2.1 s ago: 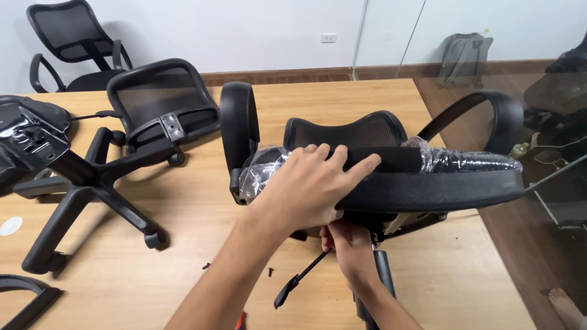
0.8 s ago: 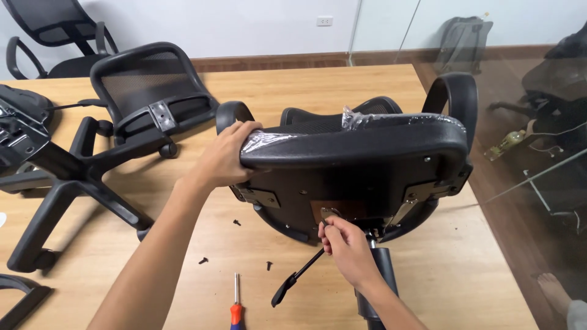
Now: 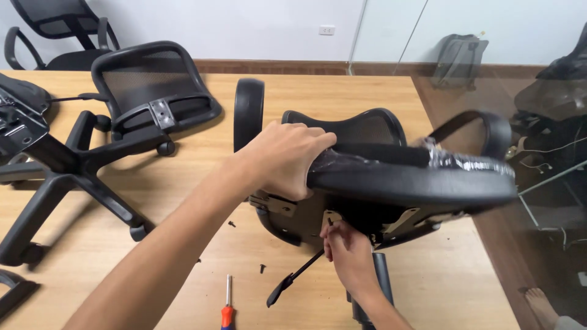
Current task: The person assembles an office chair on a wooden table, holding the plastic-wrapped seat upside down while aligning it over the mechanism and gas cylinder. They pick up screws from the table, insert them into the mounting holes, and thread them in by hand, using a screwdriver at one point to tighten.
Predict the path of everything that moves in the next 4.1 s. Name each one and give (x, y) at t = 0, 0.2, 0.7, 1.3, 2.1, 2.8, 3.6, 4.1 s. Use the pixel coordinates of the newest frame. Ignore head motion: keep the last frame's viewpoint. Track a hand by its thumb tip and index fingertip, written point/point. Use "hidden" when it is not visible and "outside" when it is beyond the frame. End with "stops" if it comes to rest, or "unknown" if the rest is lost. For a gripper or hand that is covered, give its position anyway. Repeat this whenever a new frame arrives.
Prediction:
black chair seat with armrests and mesh backrest: (376, 182) (374, 182) (371, 175) (357, 185) (362, 186) (356, 188) (348, 193) (349, 194)
left hand: (299, 184)/(317, 153) (304, 174)/(325, 148) (282, 176)/(307, 146) (260, 188)/(295, 150) (263, 190)/(291, 157) (263, 188)/(285, 156) (253, 194)/(278, 162) (251, 194)/(279, 160)
right hand: (330, 230)/(324, 240) (329, 225)/(319, 235) (325, 227)/(314, 229) (317, 229)/(306, 235) (322, 227)/(310, 229) (317, 230)/(310, 231) (315, 236)/(313, 228) (312, 236)/(307, 231)

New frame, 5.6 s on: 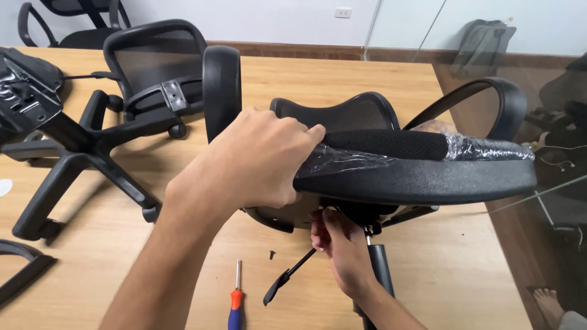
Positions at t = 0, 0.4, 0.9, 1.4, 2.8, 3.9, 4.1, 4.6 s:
left hand: (273, 170)/(306, 132) (271, 175)/(299, 139) (269, 177)/(296, 142) (273, 184)/(303, 143) (329, 221)/(322, 132) (390, 165)/(418, 92) (392, 177)/(422, 103) (396, 191)/(424, 122)
right hand: (329, 213)/(314, 218) (327, 216)/(312, 221) (328, 211)/(313, 223) (323, 215)/(309, 224) (319, 217)/(307, 227) (322, 226)/(308, 233) (320, 224)/(318, 246) (315, 227)/(314, 245)

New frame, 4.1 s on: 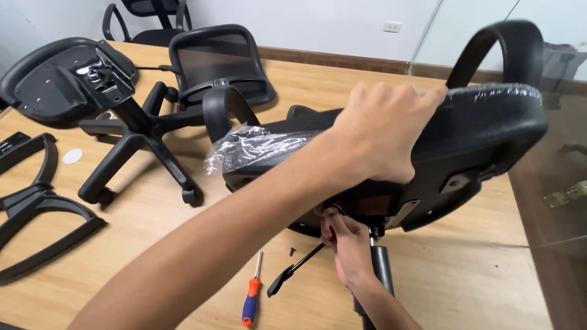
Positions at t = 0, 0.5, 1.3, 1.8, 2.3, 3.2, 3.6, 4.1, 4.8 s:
left hand: (397, 160)/(432, 88) (399, 173)/(432, 106) (402, 176)/(431, 118) (406, 173)/(432, 121) (400, 173)/(429, 115) (403, 166)/(435, 111) (403, 166)/(430, 111) (407, 168)/(434, 114) (396, 170)/(423, 115)
right hand: (330, 210)/(325, 230) (324, 212)/(321, 228) (320, 219)/(315, 231) (324, 218)/(319, 220) (327, 214)/(318, 227) (329, 212)/(323, 215) (323, 214)/(321, 215) (327, 215)/(322, 215) (317, 215)/(316, 215)

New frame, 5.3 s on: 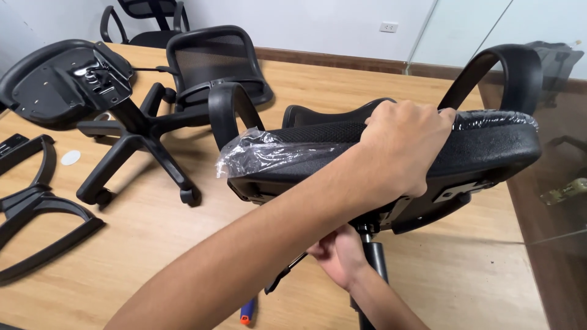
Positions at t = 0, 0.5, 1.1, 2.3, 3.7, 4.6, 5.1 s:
black chair seat with armrests and mesh backrest: (376, 158) (382, 161) (378, 167) (349, 172) (357, 168) (364, 165) (368, 167)
small black screw: hidden hidden (283, 251) (283, 251) (283, 251) (286, 243) (335, 228)
left hand: (406, 172)/(430, 120) (412, 176)/(442, 117) (351, 206)/(360, 102) (273, 183)/(298, 132) (295, 297)/(296, 279) (289, 241)/(294, 241) (348, 230)/(345, 227)
right hand: (329, 216)/(323, 227) (462, 174)/(468, 87) (449, 182)/(440, 113) (386, 199)/(351, 134) (402, 185)/(365, 122) (376, 175)/(364, 117) (411, 178)/(388, 115)

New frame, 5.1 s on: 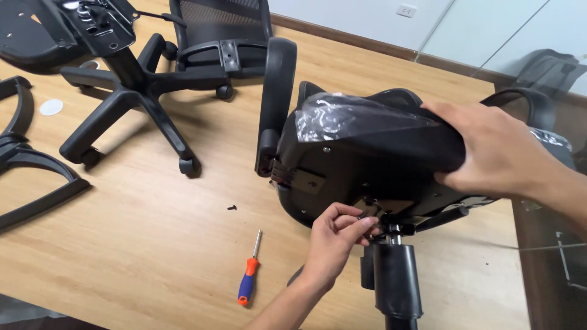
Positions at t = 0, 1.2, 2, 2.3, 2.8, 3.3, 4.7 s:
black chair seat with armrests and mesh backrest: (399, 156) (414, 170) (416, 170) (418, 172) (418, 172) (420, 173) (423, 173)
left hand: (368, 218)/(362, 215) (374, 212)/(367, 210) (371, 208)/(373, 210) (372, 208)/(374, 209) (359, 213)/(369, 213) (365, 214)/(364, 210) (363, 215)/(363, 208)
right hand: (444, 173)/(430, 104) (441, 199)/(436, 123) (437, 198)/(432, 125) (437, 201)/(430, 125) (438, 201)/(433, 130) (439, 201)/(430, 131) (445, 202)/(436, 128)

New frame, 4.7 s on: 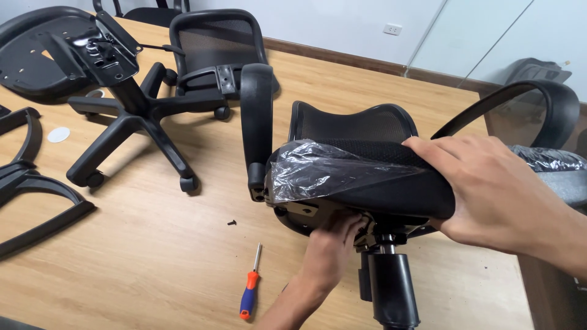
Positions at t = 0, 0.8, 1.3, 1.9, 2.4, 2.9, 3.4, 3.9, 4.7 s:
left hand: (356, 226)/(356, 218) (358, 231)/(360, 220) (353, 227)/(353, 218) (355, 223)/(358, 217) (352, 226)/(355, 217) (358, 223)/(360, 214) (347, 224)/(357, 217) (352, 221)/(354, 216) (343, 228)/(353, 215)
right hand: (429, 211)/(416, 142) (436, 209)/(422, 139) (432, 208)/(420, 142) (432, 210)/(417, 141) (435, 213)/(416, 143) (429, 214)/(414, 144) (433, 214)/(413, 141) (429, 216)/(415, 143) (441, 215)/(414, 142)

